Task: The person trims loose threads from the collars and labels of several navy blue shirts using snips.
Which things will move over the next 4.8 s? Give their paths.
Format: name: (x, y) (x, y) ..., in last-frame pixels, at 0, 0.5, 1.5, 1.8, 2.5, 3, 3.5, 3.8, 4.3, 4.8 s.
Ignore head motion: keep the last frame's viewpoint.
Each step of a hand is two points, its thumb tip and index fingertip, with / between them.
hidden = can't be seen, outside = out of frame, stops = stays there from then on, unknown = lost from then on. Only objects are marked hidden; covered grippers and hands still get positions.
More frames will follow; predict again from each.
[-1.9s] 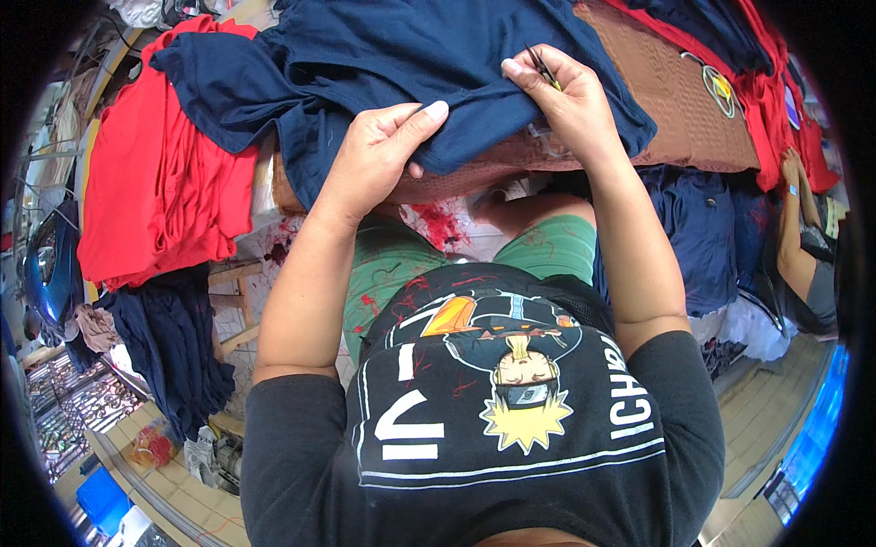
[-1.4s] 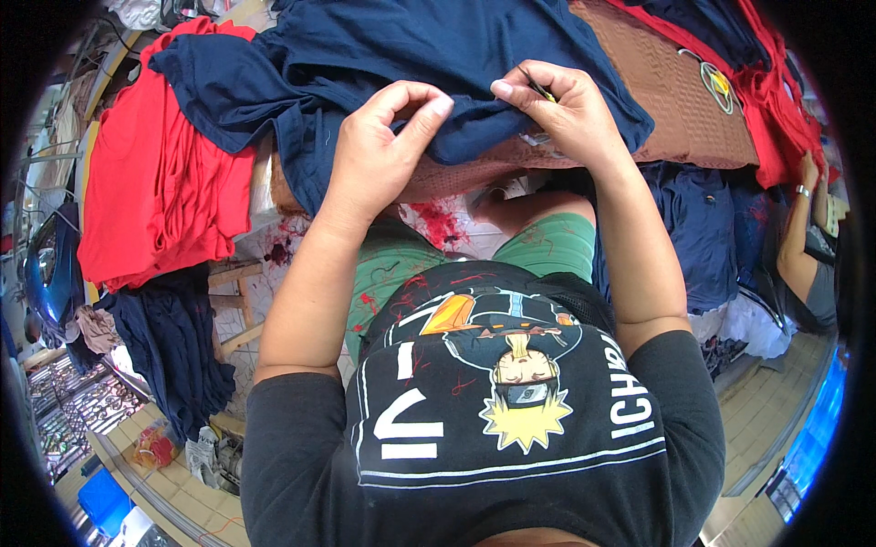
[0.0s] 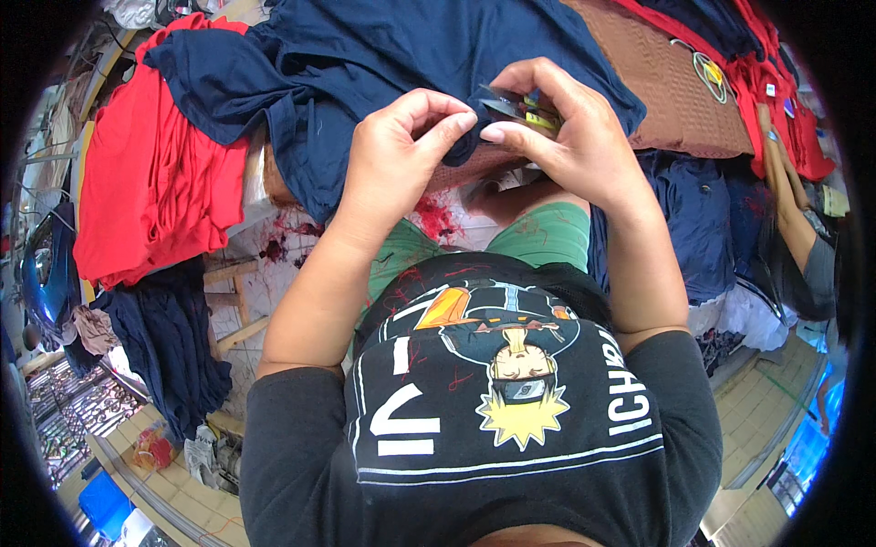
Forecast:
yellow-handled thread snips: (520, 109) (512, 127) (740, 31) (711, 62) (562, 96) (559, 105) (585, 103) (582, 108) (588, 109) (578, 114)
navy blue shirt: (404, 55) (402, 58) (454, 10) (493, 56) (468, 53) (464, 41) (473, 42) (463, 34) (474, 49) (458, 44)
left hand: (469, 118)/(468, 114) (469, 120)/(471, 117) outside (467, 45)/(477, 32) (442, 82)/(440, 78) (512, 100)/(514, 75) (521, 104)/(521, 80) (531, 90)/(526, 82) (542, 111)/(534, 104) (523, 79)/(514, 76)
right hand: (499, 126)/(509, 95) (501, 138)/(509, 117) (712, 21)/(707, 7) (694, 46)/(694, 27) (526, 93)/(519, 75) (522, 103)/(524, 95) (551, 100)/(546, 107) (553, 102)/(549, 103) (559, 107)/(557, 88) (530, 117)/(537, 112)

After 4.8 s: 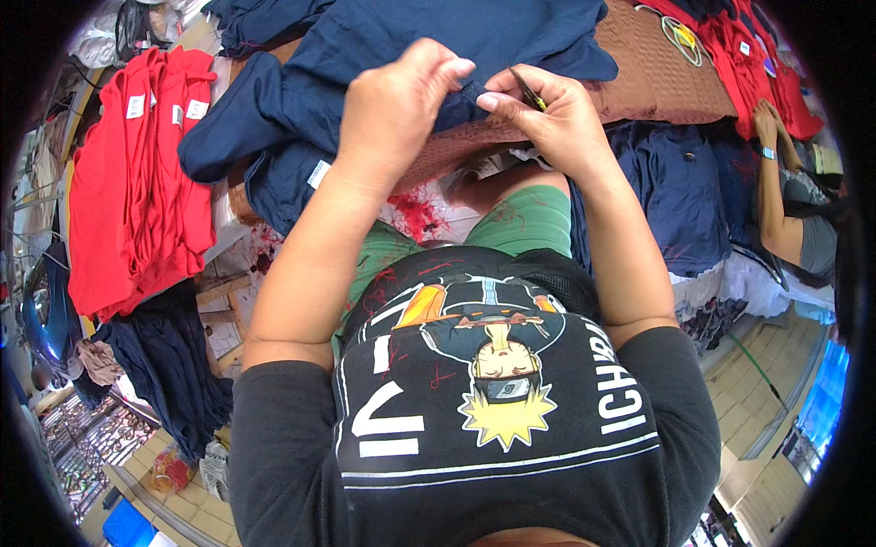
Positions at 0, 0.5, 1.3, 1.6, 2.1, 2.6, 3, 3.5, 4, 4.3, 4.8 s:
yellow-handled thread snips: (530, 92) (530, 89) (545, 72) (531, 70) (522, 75) (570, 64) (539, 114) (505, 107) (525, 51) (505, 89) (563, 100)
navy blue shirt: (383, 41) (385, 39) (363, 39) (343, 49) (343, 51) (410, 89) (410, 89) (380, 30) (352, 40) (345, 36) (342, 39)
left hand: (461, 65)/(454, 63) (452, 100)/(458, 81) (471, 75)/(474, 73) (473, 74)/(472, 75) (471, 70)/(467, 73) (382, 85)/(406, 92) (454, 158)/(449, 124) (427, 91)/(414, 63) (435, 105)/(447, 80) (450, 100)/(448, 83) (449, 95)/(439, 64)
right hand: (477, 103)/(487, 97) (480, 95)/(481, 93) (535, 88)/(525, 58) (518, 86)/(511, 64) (508, 90)/(502, 68) (552, 68)/(549, 51) (541, 124)/(510, 99) (476, 105)/(477, 85) (480, 52)/(481, 45) (465, 87)/(466, 63) (496, 99)/(511, 79)

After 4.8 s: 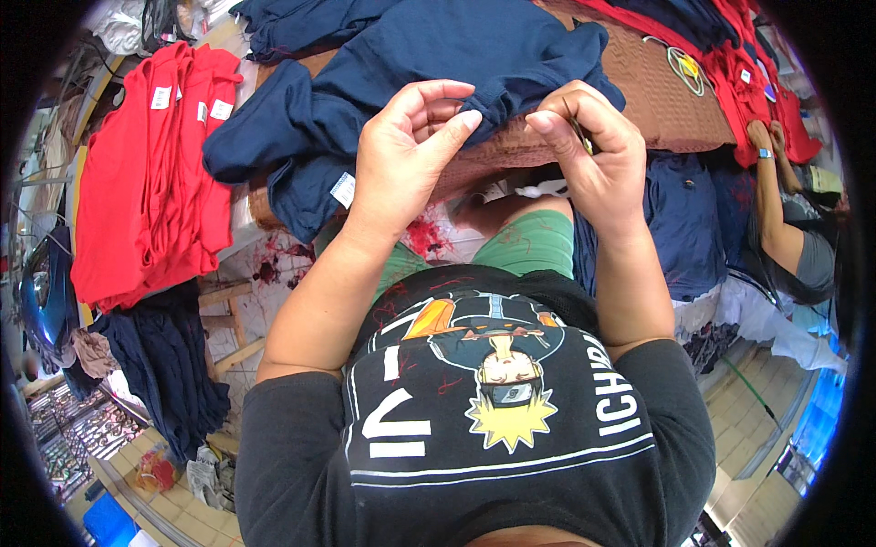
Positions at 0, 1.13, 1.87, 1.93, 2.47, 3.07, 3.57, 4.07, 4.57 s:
yellow-handled thread snips: (579, 131) (653, 91) (599, 125) (632, 142) (599, 64) (305, 0) hidden (69, 295) hidden
navy blue shirt: (411, 62) (458, 36) (396, 69) (402, 60) (368, 38) (348, 8) (202, 386) (128, 371) (148, 369)
right hand: (520, 127)/(534, 110) (634, 84)/(646, 75) (571, 129)/(585, 129) (614, 154)/(621, 150) (580, 22)/(565, 45) unknown

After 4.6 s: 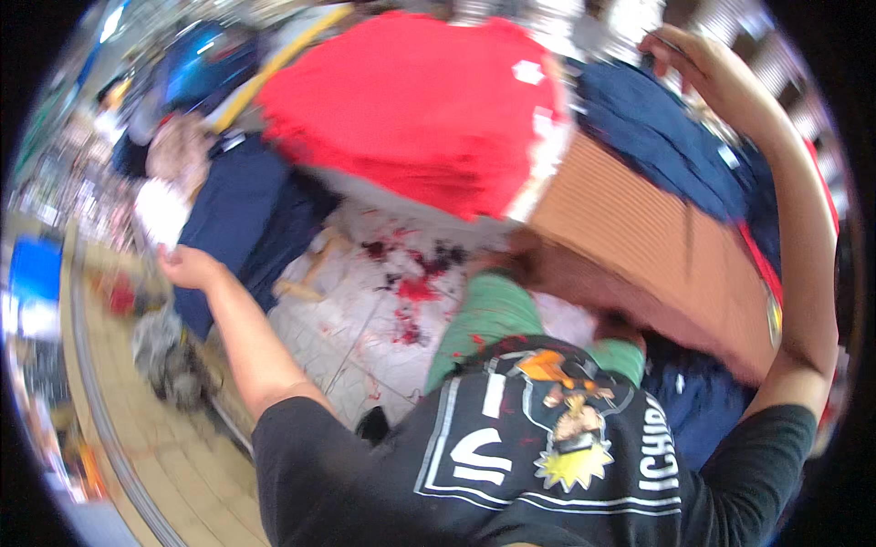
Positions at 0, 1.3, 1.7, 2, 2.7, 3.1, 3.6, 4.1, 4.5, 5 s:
yellow-handled thread snips: (677, 52) (712, 259) (714, 224) (689, 198) (802, 231) (779, 265) (749, 300) (739, 309) (760, 339) (764, 326)
navy blue shirt: (657, 137) (657, 137) (622, 172) (622, 167) (730, 175) (701, 163) (671, 229) (654, 235) (670, 239) (670, 239)
left hand: (175, 246)/(162, 245) (637, 107)/(635, 100) (562, 240)/(565, 223) (590, 229)/(581, 216) unknown
right hand: (662, 50)/(643, 43) (709, 248)/(702, 242) (707, 214)/(703, 207) (679, 185)/(676, 178) (789, 205)/(788, 200) (811, 252)/(815, 250) (733, 291)/(729, 296) (730, 297)/(728, 296) (751, 323)/(750, 323) (753, 310)/(752, 311)

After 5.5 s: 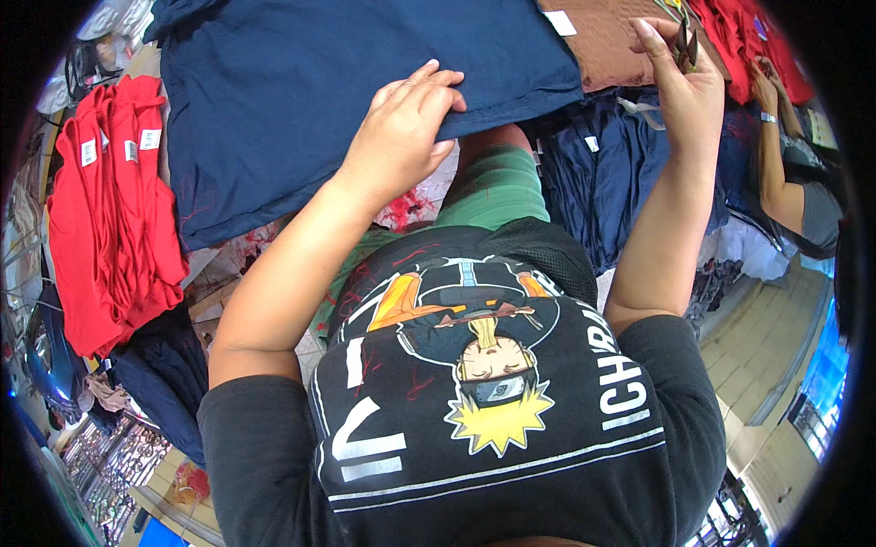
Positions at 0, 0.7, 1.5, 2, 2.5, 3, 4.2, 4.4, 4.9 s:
yellow-handled thread snips: (684, 45) (551, 60) (531, 78) (497, 80) (467, 89) (458, 95) (436, 95) (433, 95) (448, 68)
navy blue shirt: (335, 89) (335, 89) (335, 89) (335, 89) (314, 108) (299, 102) (285, 109) stops
left hand: (445, 133)/(462, 99) (309, 89)/(313, 47) (397, 110)/(390, 83) (343, 151)/(336, 130) (429, 113)/(412, 92) (400, 95)/(393, 86) (378, 93)/(372, 88) (378, 87)/(370, 83) (360, 113)/(355, 99)
right hand: (641, 28)/(635, 22) (503, 66)/(501, 53) (499, 85)/(493, 73) (470, 86)/(468, 70) (451, 96)/(449, 81) (450, 106)/(448, 86) (429, 101)/(426, 85) (421, 103)/(418, 84) (439, 78)/(435, 59)

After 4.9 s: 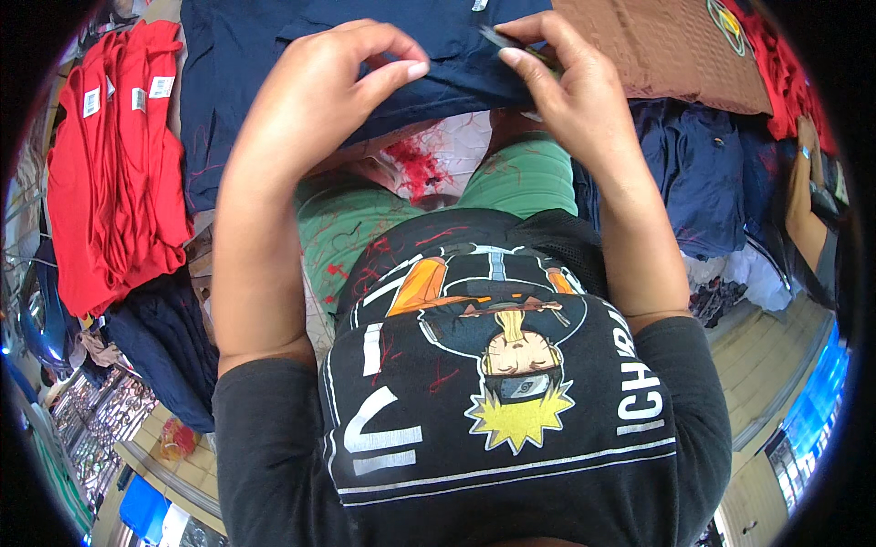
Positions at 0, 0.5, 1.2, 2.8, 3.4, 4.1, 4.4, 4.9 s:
yellow-handled thread snips: (517, 46) (505, 65) (504, 64) (534, 84) (550, 26) (527, 48) stops
navy blue shirt: (294, 48) (294, 48) (294, 48) (323, 68) (330, 54) stops
left hand: (413, 77)/(408, 61) (429, 35)/(428, 27) (437, 52)/(433, 40) (430, 98)/(426, 77) outside/(465, 4) outside/(470, 3) outside/(472, 4) outside
right hand: (505, 56)/(504, 34) (490, 71)/(491, 52) (491, 71)/(491, 50) (518, 79)/(514, 60) (527, 26)/(544, 6) (515, 53)/(515, 38) stops

